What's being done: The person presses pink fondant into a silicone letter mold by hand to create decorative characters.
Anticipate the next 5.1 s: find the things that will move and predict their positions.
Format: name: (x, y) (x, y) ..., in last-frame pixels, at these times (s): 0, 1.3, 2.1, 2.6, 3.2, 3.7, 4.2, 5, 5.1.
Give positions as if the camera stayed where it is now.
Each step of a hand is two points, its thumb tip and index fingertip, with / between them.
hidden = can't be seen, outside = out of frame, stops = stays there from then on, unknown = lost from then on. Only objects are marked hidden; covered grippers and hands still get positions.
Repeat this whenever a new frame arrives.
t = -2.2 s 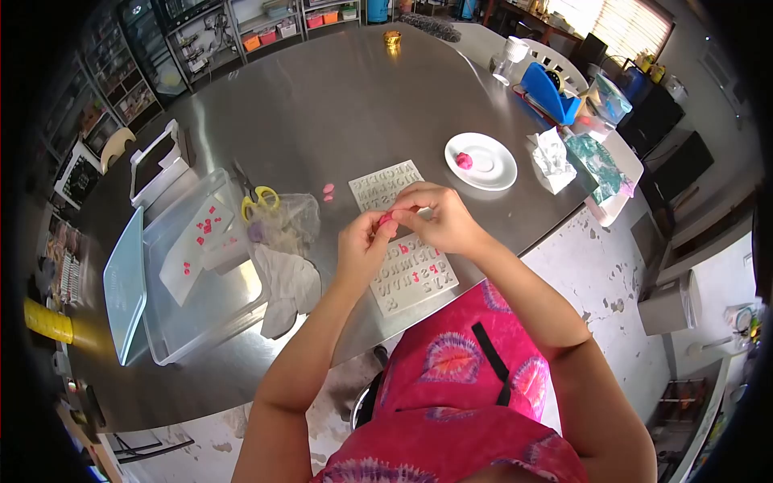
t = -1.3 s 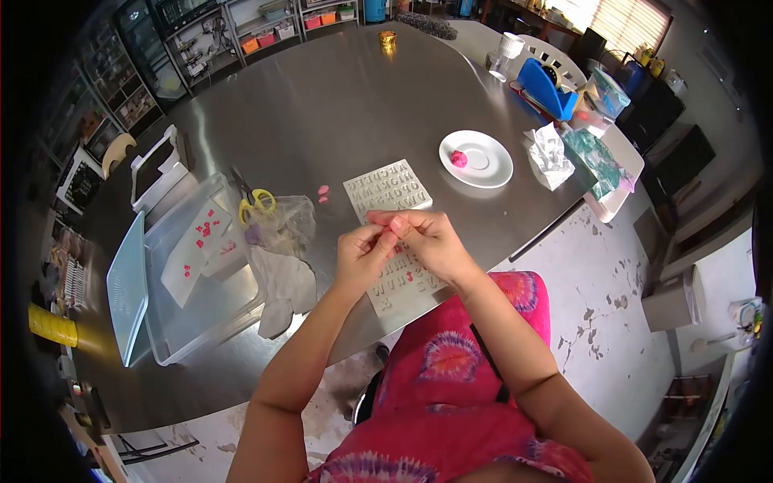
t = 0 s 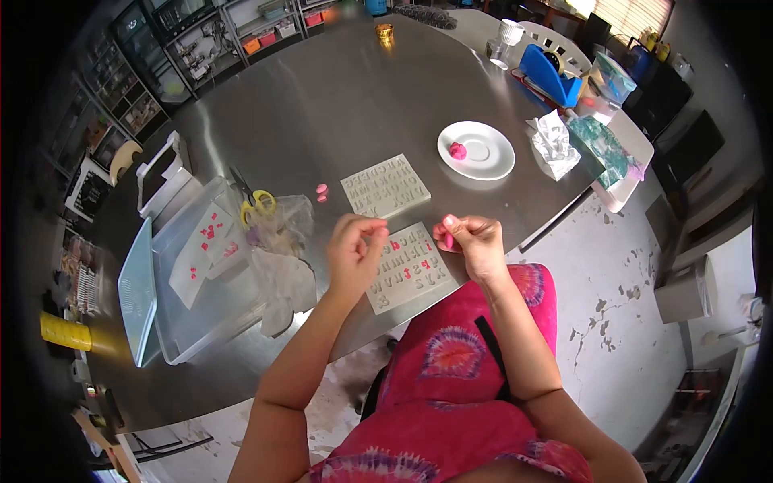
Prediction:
small pink fondant piece: (449, 242) (439, 232) (437, 234) (440, 215) (443, 220) (447, 223) (435, 228) stops
left hand: (379, 226)/(380, 224) (436, 220)/(435, 210) (433, 218)/(430, 211) (435, 223)/(431, 214) (427, 225)/(427, 218) (417, 231)/(424, 214) (415, 235)/(416, 216) (408, 234)/(411, 213) (409, 234)/(411, 212)
right hand: (447, 213)/(444, 237) (438, 218)/(428, 215) (441, 209)/(433, 217) (438, 214)/(435, 219) (434, 217)/(433, 221) (429, 223)/(430, 226) (425, 240)/(425, 234) stops

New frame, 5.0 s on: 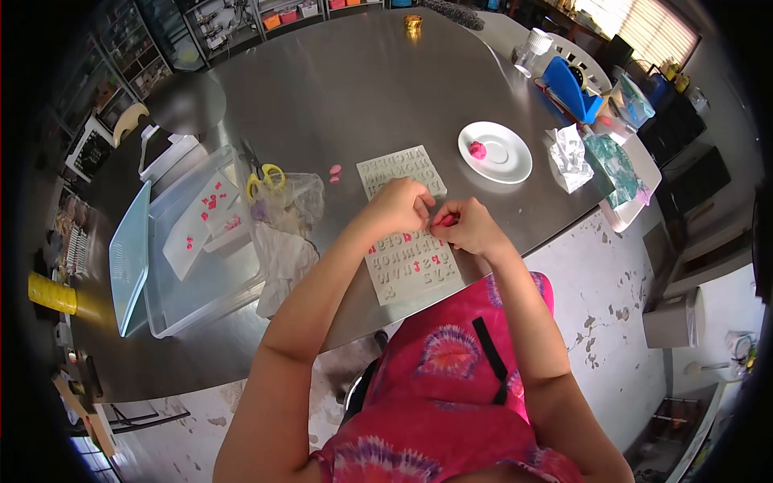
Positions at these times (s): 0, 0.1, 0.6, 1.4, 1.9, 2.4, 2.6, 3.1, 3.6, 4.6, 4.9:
small pink fondant piece: (448, 220) (446, 219) (445, 222) (433, 217) (426, 213) (422, 216) stops
left hand: (421, 227)/(426, 206) (422, 227)/(425, 205) (425, 229)/(427, 205) (427, 230)/(428, 212) (425, 222)/(429, 214) (421, 223)/(413, 221) (425, 229)/(418, 222) stops
right hand: (436, 232)/(439, 228) (435, 232)/(438, 229) (442, 244)/(434, 228) (440, 229)/(436, 208) (439, 230)/(435, 204) (437, 231)/(431, 212) (438, 231)/(432, 212) (436, 229)/(435, 213) (438, 230)/(436, 212) (439, 232)/(437, 221) (442, 233)/(443, 225)

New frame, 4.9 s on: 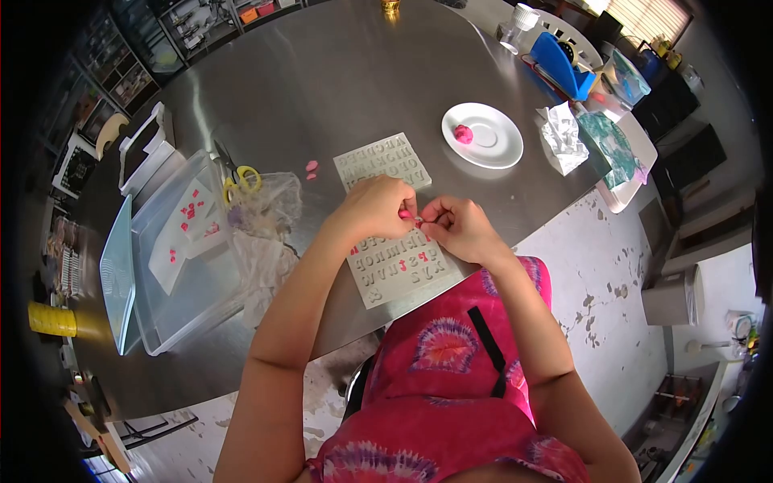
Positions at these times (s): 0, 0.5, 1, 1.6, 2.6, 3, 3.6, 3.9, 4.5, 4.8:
small pink fondant piece: (405, 214) (407, 214) (407, 214) (406, 215) (405, 201) (418, 204) (407, 205) stops
left hand: (404, 224)/(405, 216) (404, 224)/(404, 214) (409, 227)/(405, 215) (408, 229)/(404, 219) (410, 209)/(406, 203) (413, 206)/(408, 209) (409, 212)/(407, 211) (408, 213)/(405, 212) (405, 221)/(404, 215) (403, 219)/(403, 214)
right hand: (428, 228)/(429, 219) (428, 228)/(429, 220) (423, 221)/(430, 219) (426, 220)/(433, 221) (424, 213)/(425, 214) (424, 209)/(424, 205) (425, 215)/(426, 210) (426, 220)/(427, 213) stops

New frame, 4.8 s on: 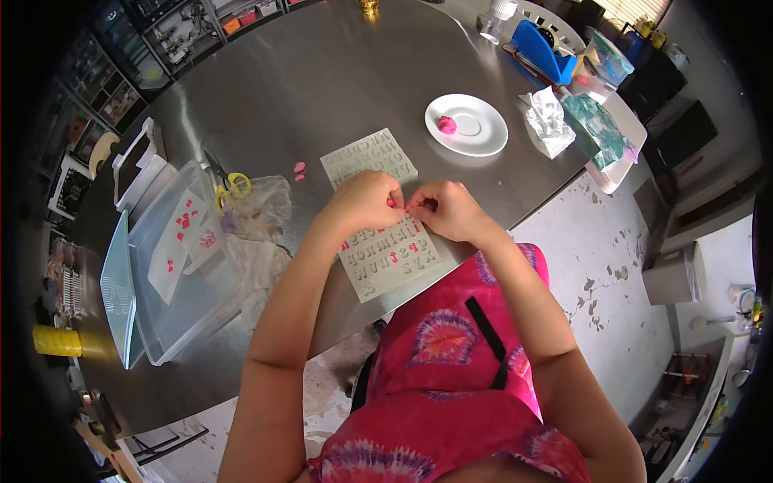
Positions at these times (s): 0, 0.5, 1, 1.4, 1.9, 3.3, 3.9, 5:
small pink fondant piece: (391, 202) (392, 201) (393, 201) (391, 205) (390, 208) (385, 201) (404, 213) (404, 218)
left hand: (391, 212)/(391, 207) (394, 211)/(393, 209) (394, 209)/(395, 208) (391, 214)/(389, 211) (398, 219)/(394, 216) (396, 210)/(394, 204) (404, 220)/(405, 218) (402, 226)/(398, 217)

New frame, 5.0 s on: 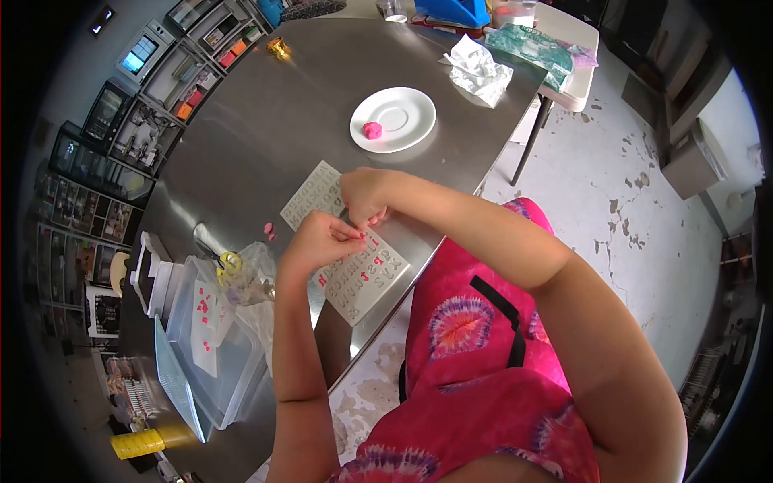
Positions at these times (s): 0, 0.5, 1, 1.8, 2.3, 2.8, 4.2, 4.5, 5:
small pink fondant piece: (361, 237) (359, 236) (358, 238) (356, 242) (356, 240) (353, 240) (345, 231) (348, 231) (338, 229)

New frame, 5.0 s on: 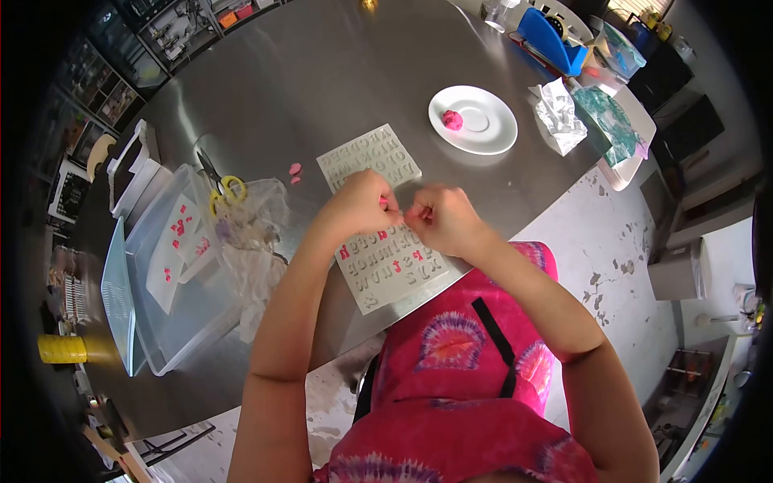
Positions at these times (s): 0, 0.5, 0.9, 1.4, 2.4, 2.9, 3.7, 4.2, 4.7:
small pink fondant piece: (384, 204) (386, 203) (383, 200) (388, 199) (387, 193) (387, 189) (405, 178) (422, 171) (433, 183)
left hand: (398, 221)/(391, 213) (397, 221)/(388, 214) (398, 221)/(388, 216) (400, 223)/(389, 217) (398, 222)/(389, 214) (392, 211)/(401, 170) (421, 189)/(415, 180) (417, 171)/(420, 174) (417, 182)/(413, 190)
right hand: (409, 222)/(416, 220) (415, 222)/(420, 220) (417, 220)/(420, 217) (422, 233)/(407, 227) (428, 223)/(410, 218) (395, 201)/(391, 189) (420, 183)/(421, 180) (427, 177)/(425, 176) (440, 169)/(439, 177)

